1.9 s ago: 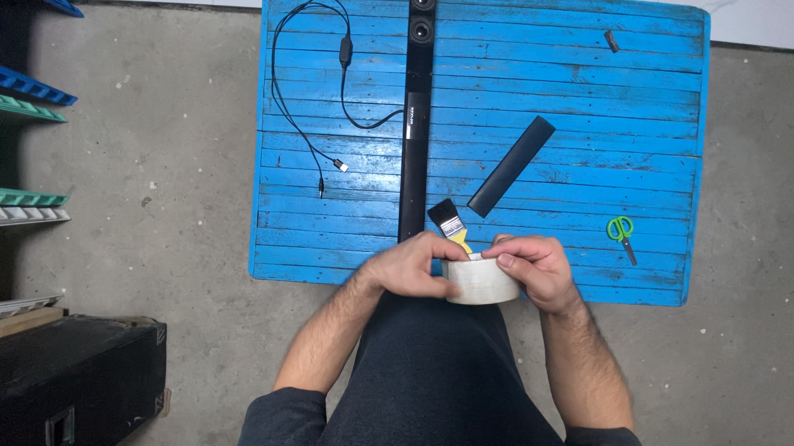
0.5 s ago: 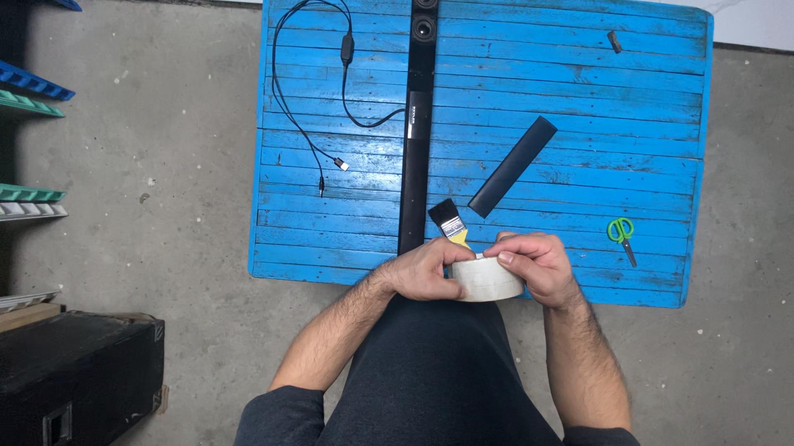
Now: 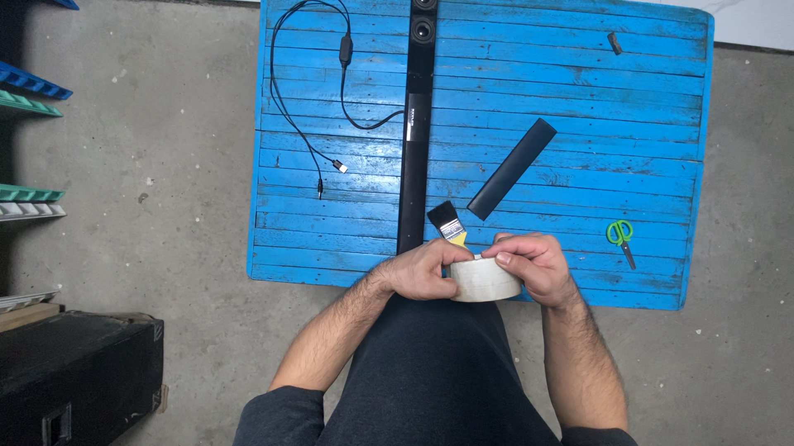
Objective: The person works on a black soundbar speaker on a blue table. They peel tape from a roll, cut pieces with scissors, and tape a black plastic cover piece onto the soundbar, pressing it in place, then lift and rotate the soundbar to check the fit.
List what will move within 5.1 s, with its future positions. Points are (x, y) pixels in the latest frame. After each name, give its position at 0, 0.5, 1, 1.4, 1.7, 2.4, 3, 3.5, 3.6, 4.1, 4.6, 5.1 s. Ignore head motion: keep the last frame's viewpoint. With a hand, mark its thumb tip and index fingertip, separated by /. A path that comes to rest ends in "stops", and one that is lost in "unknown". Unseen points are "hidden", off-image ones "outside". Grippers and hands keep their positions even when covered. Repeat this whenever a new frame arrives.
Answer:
roll of clear packing tape: (484, 279) (494, 272) (491, 273) (490, 271) (482, 254) (459, 239) (463, 238) (460, 232) (460, 232) (465, 236) (469, 239) (472, 252)
left hand: (455, 289)/(473, 279) (480, 284)/(486, 274) (464, 282)/(479, 276) (468, 285)/(486, 268) (480, 298)/(488, 257) (481, 273)/(479, 243) (481, 279)/(479, 253) (477, 271)/(478, 239) (479, 269)/(480, 238) (479, 266)/(483, 232) (470, 266)/(481, 230) (475, 271)/(490, 245)
right hand: (501, 257)/(487, 258) (510, 247)/(497, 248) (505, 249)/(492, 250) (506, 240)/(491, 242) (509, 278)/(512, 259) (495, 250)/(500, 246) (501, 261)/(498, 256) (504, 256)/(497, 244) (512, 256)/(497, 244) (495, 253)/(497, 245) (495, 260)/(488, 240) (495, 266)/(500, 265)

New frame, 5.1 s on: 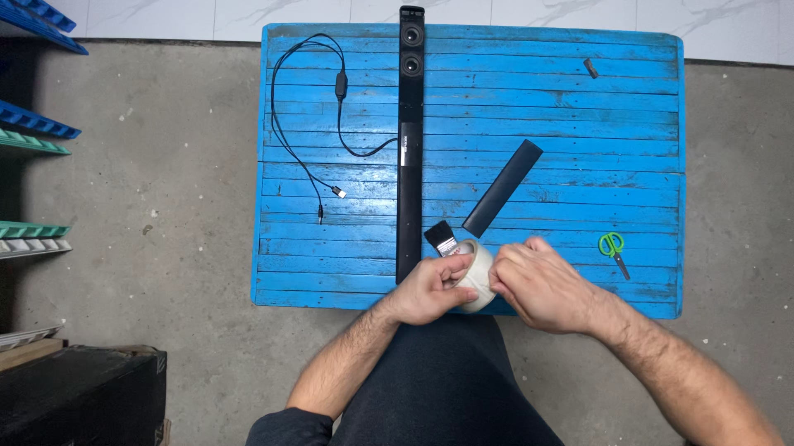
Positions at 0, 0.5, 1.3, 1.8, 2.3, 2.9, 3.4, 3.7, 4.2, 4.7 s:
roll of clear packing tape: (473, 275) (479, 256) (483, 239) (489, 240) (458, 258) (396, 267) (379, 273) (368, 267) (373, 274) (370, 274)
left hand: (477, 293)/(490, 267) (471, 278)/(482, 240) (490, 271)/(471, 205) (495, 263)/(477, 199) (471, 282)/(452, 227) (405, 288)/(400, 248) (384, 277)/(382, 251) (385, 278)/(377, 251) (392, 272)/(381, 258) (388, 270)/(381, 257)
right hand: (496, 288)/(500, 287) (503, 288)/(496, 257) (515, 242)/(519, 239) (525, 242)/(530, 243) (493, 259)/(514, 222) (429, 256)/(427, 257) (441, 261)/(439, 261) (448, 259)/(447, 262) stops

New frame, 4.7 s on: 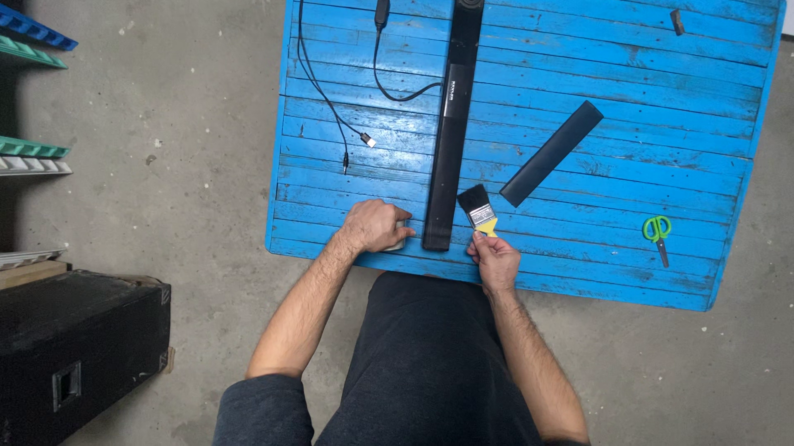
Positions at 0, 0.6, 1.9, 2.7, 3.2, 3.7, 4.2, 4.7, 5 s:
roll of clear packing tape: (393, 235) (395, 237) (397, 238) (401, 240) (405, 242) stops
right hand: (475, 227)/(471, 235) (476, 228)/(473, 237) (474, 226)/(473, 235) (485, 235)/(485, 242) (492, 239)/(490, 246) (494, 233)/(490, 243) (495, 231)/(491, 240) (492, 228)/(490, 238) (488, 229)/(489, 239)

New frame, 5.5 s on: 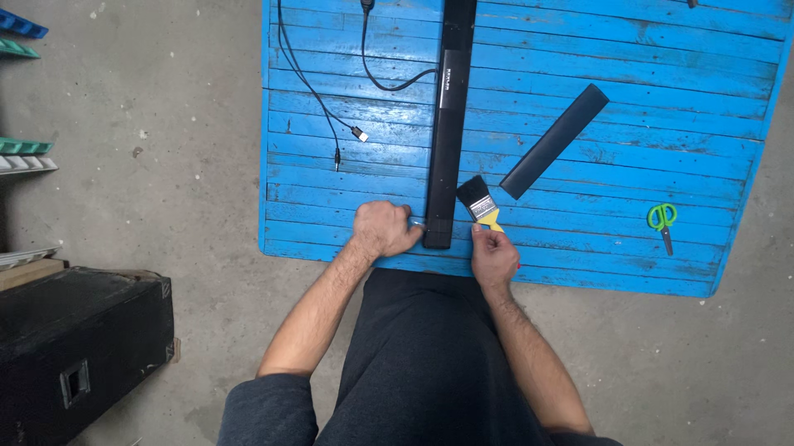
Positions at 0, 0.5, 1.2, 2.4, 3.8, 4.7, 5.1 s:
roll of clear packing tape: (399, 234) (392, 249) (391, 242) (369, 235) (408, 247) (418, 247) (422, 251)
black soundbar with attached cable: (453, 84) (453, 84) (453, 84) (453, 85) (406, 84) (403, 78) (396, 77)
left hand: (427, 228)/(399, 221) (438, 238)/(399, 230) (432, 232)/(402, 224) (453, 202)/(399, 161) (432, 186)/(426, 171) (435, 190)/(433, 165) (435, 195)/(429, 159)
right hand: (473, 218)/(482, 229) (471, 222)/(478, 234) (438, 227)/(503, 194) (467, 236)/(459, 252) (457, 236)/(452, 235) (466, 250)/(501, 217) (446, 254)/(496, 213)

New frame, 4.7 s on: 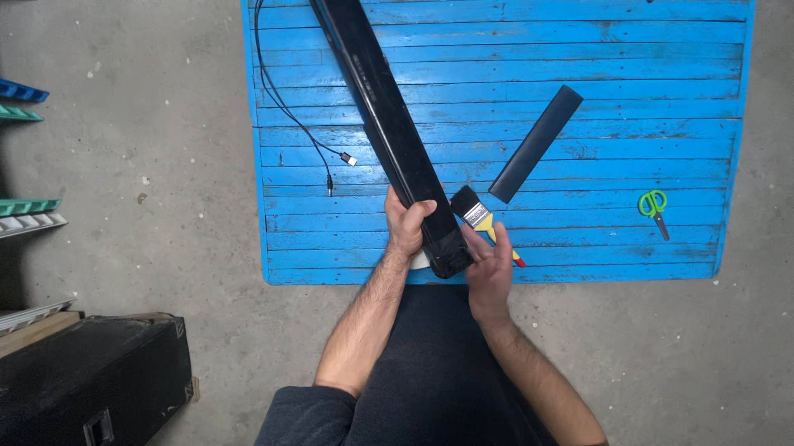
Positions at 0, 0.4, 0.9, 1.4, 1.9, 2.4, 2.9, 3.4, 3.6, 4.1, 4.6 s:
roll of clear packing tape: (421, 260) (424, 264) (425, 260) (423, 257) (429, 253) (422, 249) (424, 247) (424, 246) (425, 245) (426, 241) (430, 240)
black soundbar with attached cable: (385, 109) (376, 108) (367, 97) (372, 94) (381, 87) (368, 82) (380, 88) (382, 95) (387, 94) (394, 88) (407, 82)
green-handled scissors: (655, 212) (655, 212) (655, 212) (655, 212) (655, 212) (655, 212) (609, 200) (576, 207) (581, 208) (567, 223) (507, 266)
left hand: (430, 204)/(425, 180) (430, 210)/(420, 176) (431, 206)/(418, 169) (435, 205)/(419, 168) (443, 201)/(425, 163) (429, 196)/(413, 154) (428, 196)/(419, 158) (430, 194)/(420, 153) (432, 189)/(424, 149) (437, 180)/(428, 144) (446, 174)/(435, 143)
right hand: (466, 257)/(497, 222) (448, 265)/(492, 219) (441, 258)/(502, 208) (459, 237)/(487, 206) (448, 243)/(499, 202) (533, 232)/(551, 212) (598, 205)/(605, 179) (567, 210)/(604, 205) (565, 213)/(593, 200) (561, 224)/(554, 208) (497, 274)/(488, 246)

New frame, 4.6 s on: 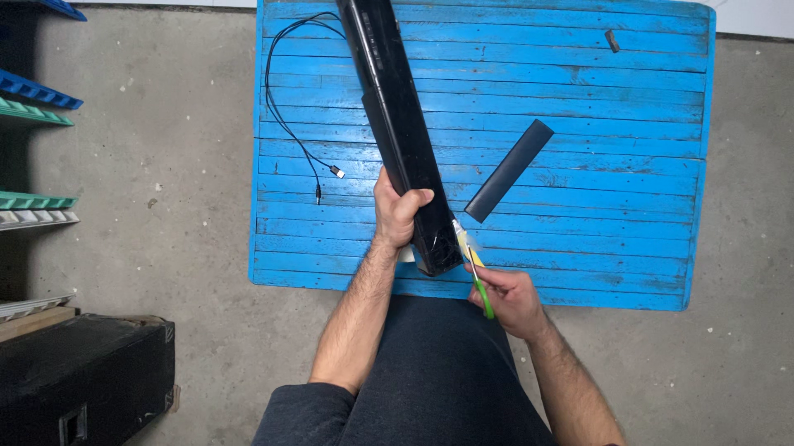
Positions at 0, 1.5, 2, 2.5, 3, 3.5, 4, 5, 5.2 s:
roll of clear packing tape: (407, 254) (400, 259) (400, 259) (394, 261) (388, 268) (393, 270) (404, 261) (451, 265) (470, 271)
black soundbar with attached cable: (395, 111) (393, 115) (392, 118) (387, 122) (381, 126) (391, 132) (369, 117) (325, 167) (344, 204)
green-handled scissors: (479, 285) (475, 286) (469, 276) (509, 240) (542, 253) stops
left hand: (425, 194)/(417, 166) (420, 197)/(414, 168) (420, 199)/(414, 169) (411, 200)/(410, 171) (394, 206)/(411, 176) (402, 206)/(420, 177) (417, 195)/(405, 172) (412, 245)/(410, 191) (436, 210)/(461, 169)
right hand: (472, 293)/(466, 267) (469, 295)/(458, 270) (464, 288)/(454, 270) (500, 245)/(497, 236) (523, 260)/(553, 258) (545, 250)/(550, 242) (435, 276)/(451, 229) (470, 228)/(460, 208) (484, 219)/(473, 205)

